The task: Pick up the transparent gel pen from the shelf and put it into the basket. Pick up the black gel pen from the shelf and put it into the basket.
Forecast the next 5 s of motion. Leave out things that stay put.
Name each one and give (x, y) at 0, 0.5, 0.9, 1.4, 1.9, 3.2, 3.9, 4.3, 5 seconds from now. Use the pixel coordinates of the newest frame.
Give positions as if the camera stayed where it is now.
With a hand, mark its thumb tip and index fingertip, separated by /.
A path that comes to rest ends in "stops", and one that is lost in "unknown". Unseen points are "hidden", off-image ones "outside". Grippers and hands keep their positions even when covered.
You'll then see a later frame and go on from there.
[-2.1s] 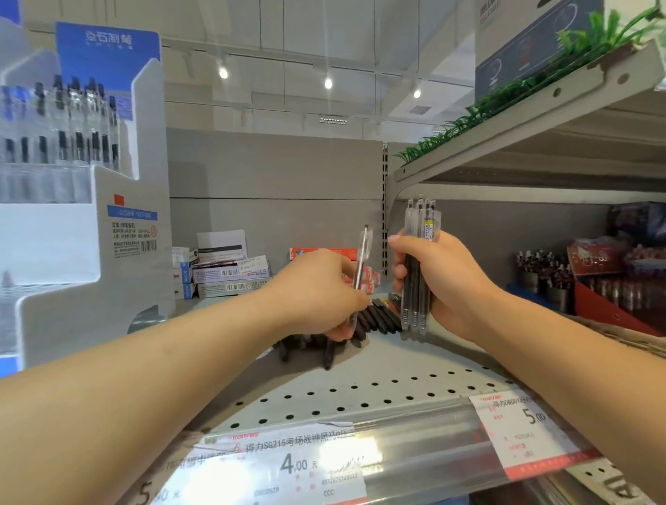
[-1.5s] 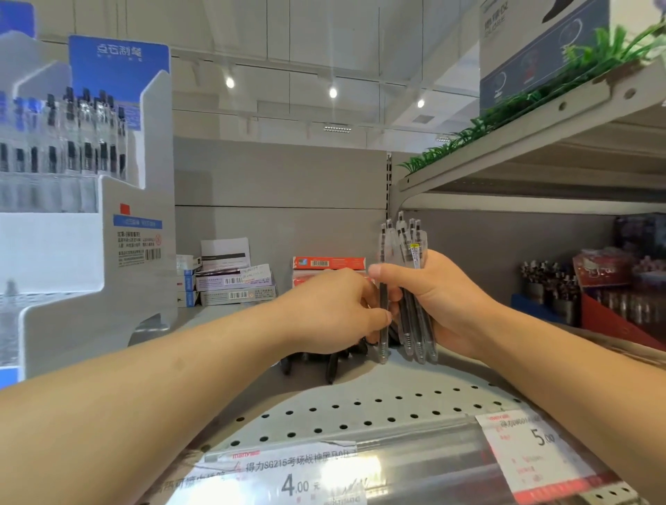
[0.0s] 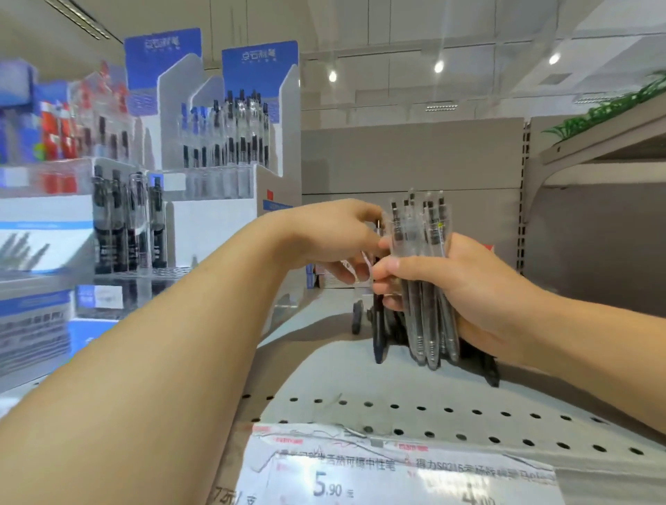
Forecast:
bunch of transparent gel pens: (426, 281) (449, 290) (454, 292) (461, 292) (525, 262) outside outside outside hidden
black gel pen: (379, 297) (403, 303) (415, 291) (420, 289) (471, 252) hidden hidden hidden hidden
black gel pen: (357, 317) (357, 317) (357, 317) (345, 329) (354, 329) hidden hidden hidden (340, 318)
left hand: (383, 245)/(396, 239) (417, 223)/(421, 237) (376, 255)/(380, 255) (352, 320)/(347, 316) (400, 290)/(405, 280) outside outside (602, 243)/(597, 245) (357, 292)/(350, 287)
right hand: (377, 267)/(369, 246) (389, 272)/(384, 254) (393, 275)/(390, 261) (398, 282)/(388, 253) (441, 239)/(449, 234) outside outside outside (399, 253)/(395, 249)

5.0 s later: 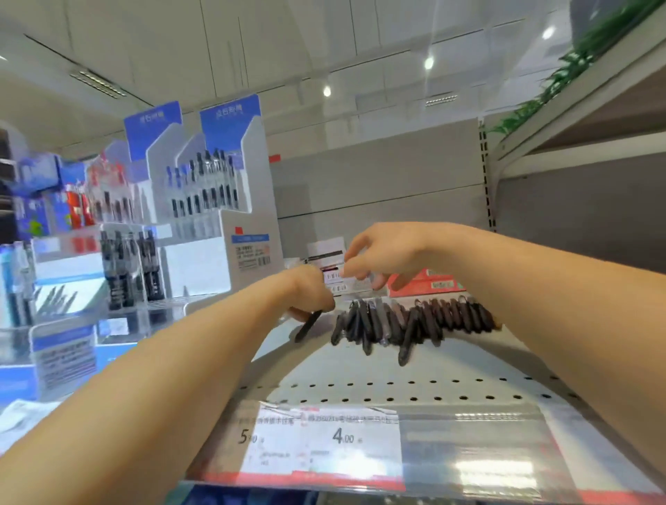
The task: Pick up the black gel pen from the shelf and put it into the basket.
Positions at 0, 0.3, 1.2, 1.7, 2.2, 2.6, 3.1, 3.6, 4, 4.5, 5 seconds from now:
black gel pen: (308, 325) (345, 286) (353, 290) (361, 287) (365, 281) (363, 293) (360, 289) (360, 289) (362, 291) hidden hidden
black gel pen: (338, 329) (338, 329) (341, 331) (321, 297) (348, 271) (353, 278) (350, 286) (350, 284) (351, 284) hidden hidden
black gel pen: hidden hidden hidden hidden (395, 299) (395, 299) (375, 290) (355, 281) (341, 274) (349, 296) (346, 293)
left hand: (325, 301)/(321, 298) (356, 263)/(356, 232) (337, 316)/(335, 320) (327, 292)/(327, 277) (352, 270)/(358, 270) (343, 260)/(352, 266) unknown
right hand: (336, 267)/(341, 263) (339, 261)/(342, 229) (358, 270)/(338, 230) (358, 264)/(349, 236) (362, 242)/(354, 243) (352, 249)/(347, 252) (338, 261)/(338, 265) (338, 262)/(338, 266) (342, 266)/(344, 266) (334, 271)/(336, 268) (333, 280)/(333, 276)

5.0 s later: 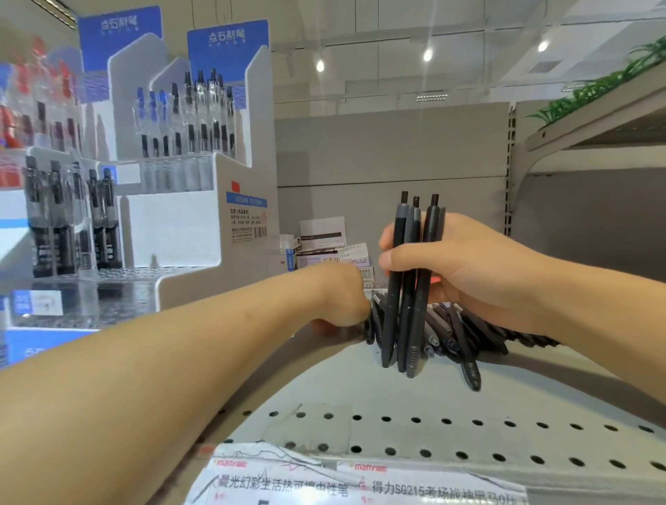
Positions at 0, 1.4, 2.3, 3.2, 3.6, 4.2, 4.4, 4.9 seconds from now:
bunch of black gel pens: (411, 283) (416, 286) (432, 274) (418, 279) stops
black gel pen: hidden hidden (387, 279) (400, 281) (407, 281) hidden hidden hidden
black gel pen: hidden hidden hidden (334, 294) (372, 271) (392, 279) hidden hidden
black gel pen: hidden hidden hidden hidden hidden hidden (369, 315) (340, 308)
left hand: (356, 306)/(352, 304) (357, 318)/(339, 323) (395, 299)/(403, 302) (347, 290)/(346, 255) (378, 274)/(382, 269) (367, 281)/(388, 279) (375, 298)/(373, 295) (360, 276)/(369, 247)
right hand: (373, 262)/(377, 256) (372, 268)/(373, 261) (388, 233)/(380, 248) (379, 262)/(381, 254) (381, 256)/(391, 251) (381, 251)/(380, 248) (386, 251)/(389, 250) (379, 251)/(379, 244)

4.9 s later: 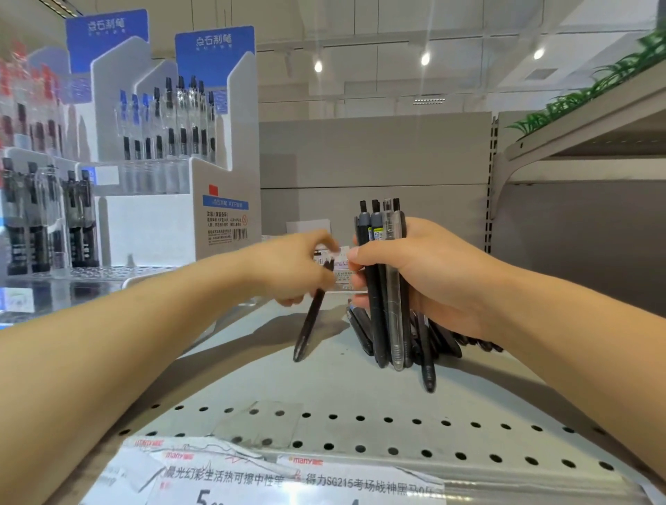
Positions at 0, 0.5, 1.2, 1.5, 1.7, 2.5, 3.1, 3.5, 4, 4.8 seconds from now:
bunch of black gel pens: (384, 284) (385, 285) (384, 284) (387, 286) (386, 285) (376, 287) (605, 191) outside outside outside
black gel pen: (313, 310) (359, 284) (365, 282) (370, 281) (369, 281) hidden hidden hidden hidden hidden
black gel pen: hidden hidden (352, 342) (327, 295) (349, 268) (361, 289) hidden hidden hidden hidden
left hand: (333, 279)/(344, 251) (357, 250)/(370, 228) (360, 310)/(368, 315) (341, 278)/(358, 239) (354, 247)/(368, 193) (398, 212)/(390, 189) (529, 107)/(497, 87) outside/(659, 321) outside (646, 271)/(609, 258)
right hand: (345, 257)/(345, 250) (351, 263)/(347, 244) (351, 270)/(352, 260) (356, 269)/(355, 260) (355, 268)/(347, 255) (339, 272)/(339, 240) (492, 197)/(496, 168) outside outside/(660, 399) (662, 303)/(622, 275)

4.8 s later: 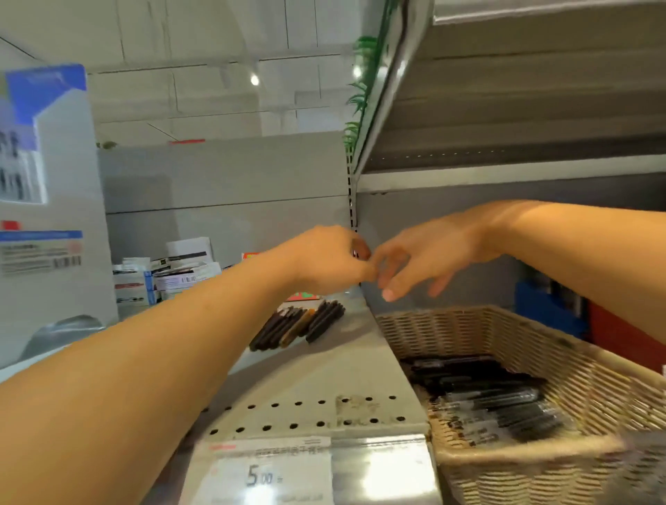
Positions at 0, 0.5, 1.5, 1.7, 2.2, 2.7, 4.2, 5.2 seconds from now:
bunch of black and clear gel pens: hidden hidden hidden hidden hidden hidden (207, 312) (231, 305)
black gel pen: (112, 353) (112, 353) (142, 277) (175, 282) (186, 300) (171, 305) (180, 342) (198, 319)
black gel pen: (180, 358) (180, 358) (180, 358) (180, 358) (171, 370) (124, 299) (127, 302) (169, 308)
transparent gel pen: hidden hidden hidden hidden hidden (79, 352) (114, 283) (112, 320)
left hand: (380, 271)/(373, 261) (175, 297)/(162, 289) (162, 208)/(177, 189) (193, 258)/(215, 244) (223, 324)/(237, 321) (183, 249)/(189, 238) (163, 267)/(179, 238) (186, 279)/(204, 272)
right hand: (379, 298)/(361, 276) (218, 299)/(215, 278) (171, 255)/(168, 203) (209, 263)/(187, 205) (217, 275)/(201, 240) (205, 274)/(184, 222) (190, 267)/(164, 249) (206, 254)/(194, 229)

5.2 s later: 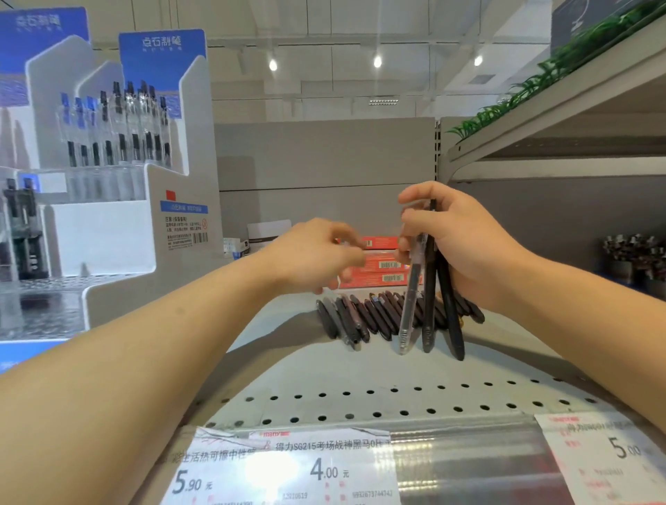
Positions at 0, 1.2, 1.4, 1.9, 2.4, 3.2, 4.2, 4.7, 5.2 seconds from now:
bunch of black and clear gel pens: (433, 281) (439, 273) (451, 259) (433, 281) (451, 269) (441, 271) (439, 277) (436, 272) (429, 276)
transparent gel pen: (412, 286) (431, 264) (447, 251) hidden hidden hidden hidden hidden hidden
pair of black and clear gel pens: hidden (291, 286) (353, 248) (415, 278) (438, 269) hidden hidden hidden hidden
black gel pen: hidden hidden hidden hidden hidden (353, 336) (407, 275) (417, 274) hidden
left hand: (364, 256)/(369, 250) (306, 275)/(298, 287) (366, 235)/(366, 238) (430, 267)/(414, 260) (410, 243)/(409, 261) (351, 301)/(342, 306) (414, 249)/(404, 170) (432, 291)/(425, 241) (449, 303)/(454, 304)
right hand: (398, 230)/(392, 203) (386, 214)/(381, 215) (416, 185)/(414, 179) (382, 210)/(389, 202) (416, 195)/(424, 178) (397, 200)/(399, 174) (383, 210)/(390, 189) (397, 211)/(403, 170) (380, 215)/(410, 149)

